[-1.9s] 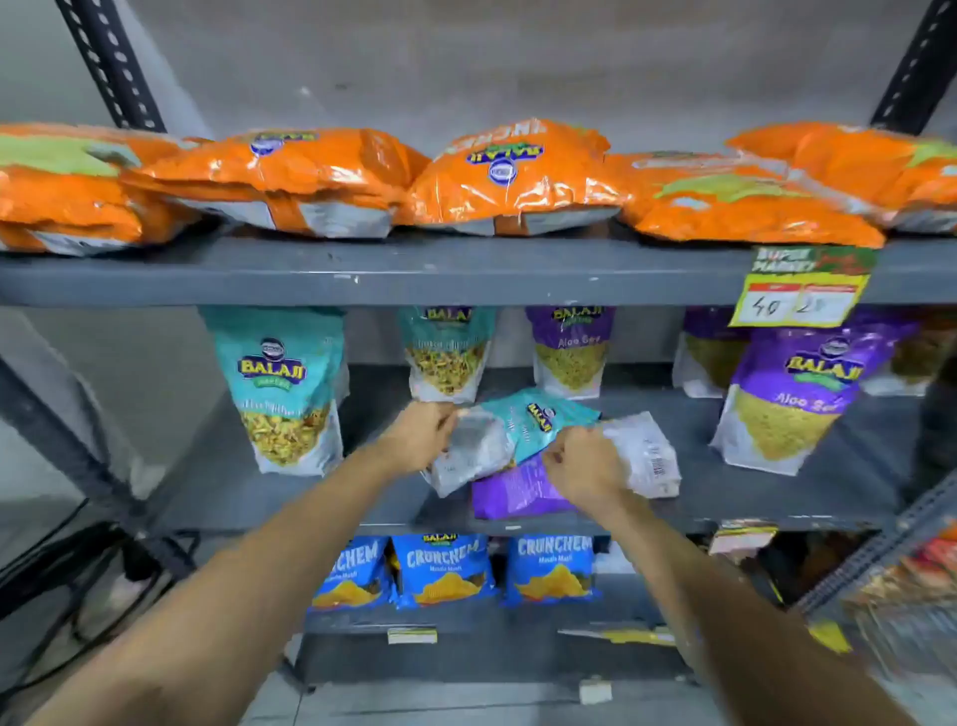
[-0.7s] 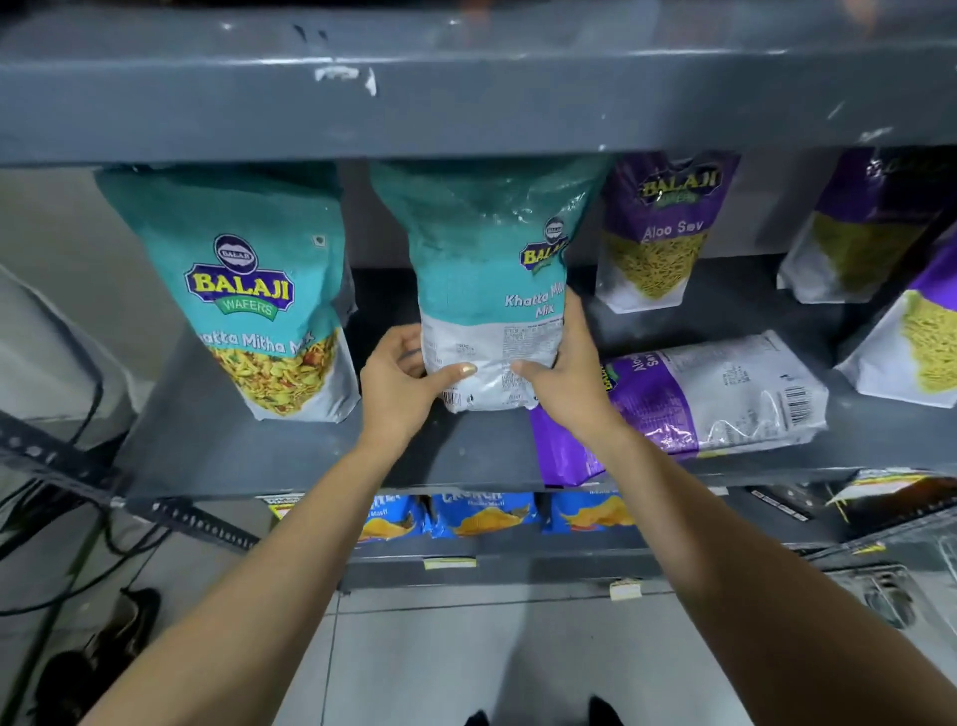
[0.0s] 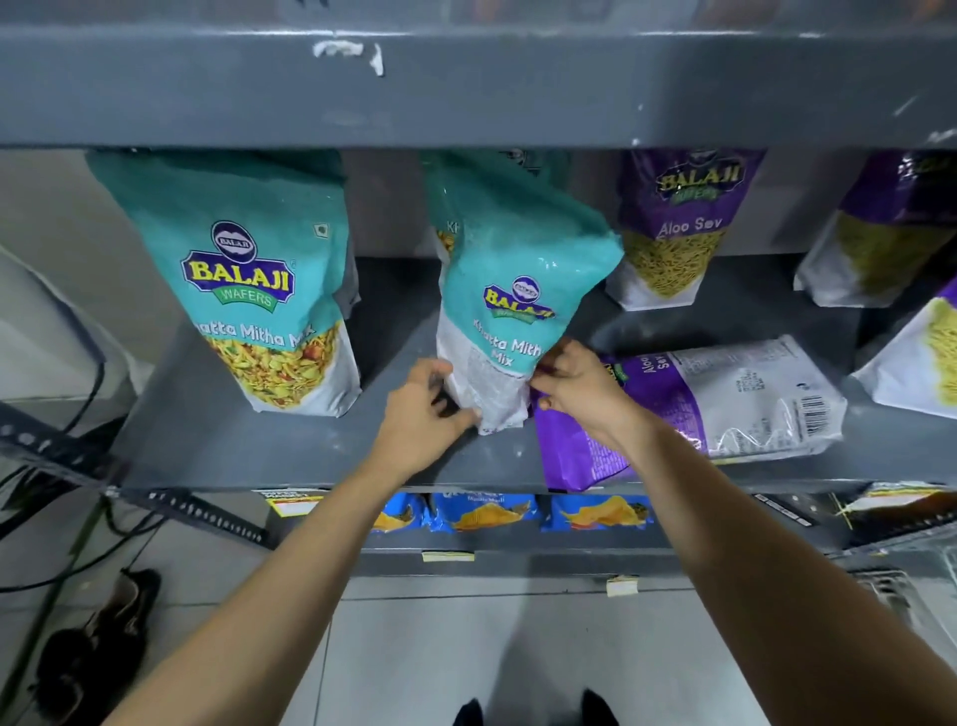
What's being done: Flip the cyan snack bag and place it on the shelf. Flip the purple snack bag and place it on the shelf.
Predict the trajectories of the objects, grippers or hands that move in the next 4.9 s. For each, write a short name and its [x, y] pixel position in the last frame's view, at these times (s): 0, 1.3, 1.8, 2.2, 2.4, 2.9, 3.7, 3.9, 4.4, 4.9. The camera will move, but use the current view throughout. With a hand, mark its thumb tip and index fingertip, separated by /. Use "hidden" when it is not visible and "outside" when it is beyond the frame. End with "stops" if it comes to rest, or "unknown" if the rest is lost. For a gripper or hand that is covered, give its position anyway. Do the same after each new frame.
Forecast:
cyan Balaji snack bag: [511, 299] [499, 303] [486, 298] stops
purple Aloo Sev snack bag: [691, 407] [691, 407] [684, 413] [734, 412] [748, 340] [709, 293] [705, 300] [735, 297] [789, 302] [768, 321]
left hand: [483, 418]/[452, 377] [435, 269]/[388, 263] [706, 425]/[712, 495] [790, 448]/[774, 467] [786, 425]/[764, 429] [685, 363]/[642, 366] [708, 415]/[661, 358] [684, 411]/[678, 394] [735, 277]/[700, 255] [739, 436]/[689, 382]
right hand: [524, 377]/[524, 343] [602, 266]/[604, 248] [703, 354]/[726, 365] [793, 383]/[816, 407] [841, 361]/[810, 376] [739, 384]/[736, 353] [747, 381]/[761, 354] [754, 392]/[738, 336] [895, 223]/[899, 206] [774, 450]/[762, 383]

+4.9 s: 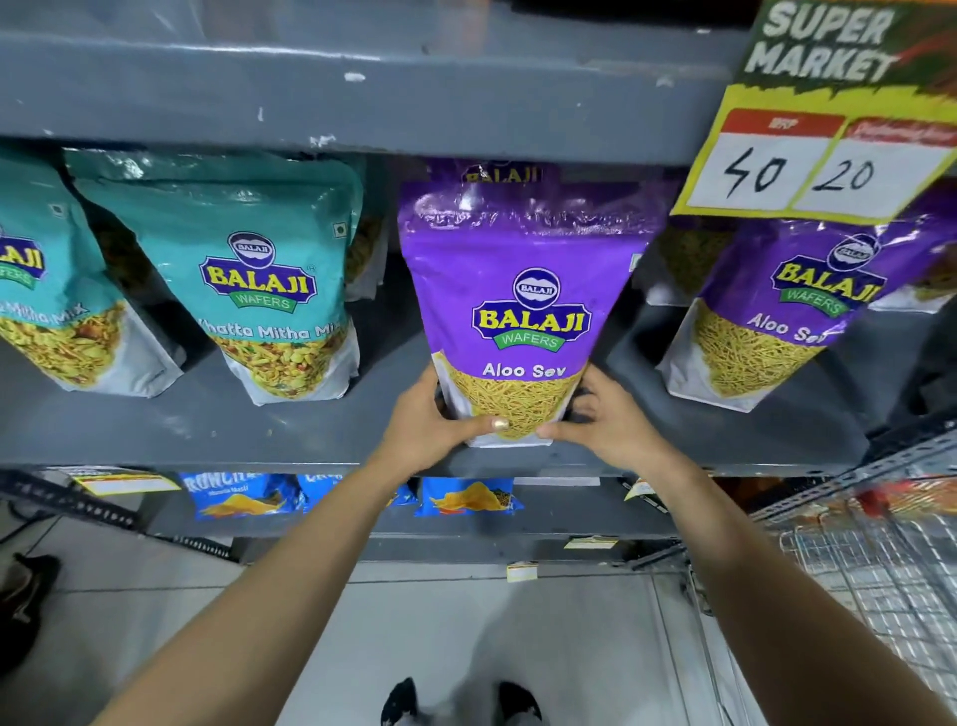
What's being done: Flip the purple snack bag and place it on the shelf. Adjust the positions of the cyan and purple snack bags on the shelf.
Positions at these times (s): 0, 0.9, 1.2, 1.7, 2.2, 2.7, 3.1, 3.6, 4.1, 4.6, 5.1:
cyan Balaji snack bag: [251, 278] [251, 278] [251, 278] [251, 278] [251, 278] [251, 278] [251, 278] [266, 287] [269, 336] [240, 334] [240, 334]
purple Aloo Sev snack bag: [520, 314] [509, 326] [509, 326] [509, 326] [509, 326] [523, 326] [545, 332] stops
purple Aloo Sev snack bag: [792, 307] [792, 307] [770, 295] [765, 359] [777, 374] [777, 374] [777, 374] [777, 374] [777, 374] [777, 374] hidden
cyan Balaji snack bag: [57, 281] [57, 281] [57, 281] [57, 281] [57, 281] [57, 281] [57, 281] [57, 281] [57, 281] [57, 281] [30, 288]
left hand: [502, 422]/[472, 371] [638, 411]/[625, 410] [710, 393]/[652, 337] [708, 446]/[665, 418] [507, 447]/[470, 447] [520, 437]/[472, 400] [347, 417]/[310, 395] [271, 382]/[256, 356] [273, 435]/[265, 408] [19, 377]/outside [5, 375]/[34, 366]
right hand: [535, 435]/[546, 374] [745, 408]/[782, 417] [736, 403]/[767, 364] [747, 460]/[763, 415] [653, 457]/[677, 445] [556, 440]/[569, 411] [519, 446]/[505, 452] [299, 394]/[343, 342] [306, 444]/[351, 390] [160, 452]/[161, 437] [85, 402]/[126, 365]

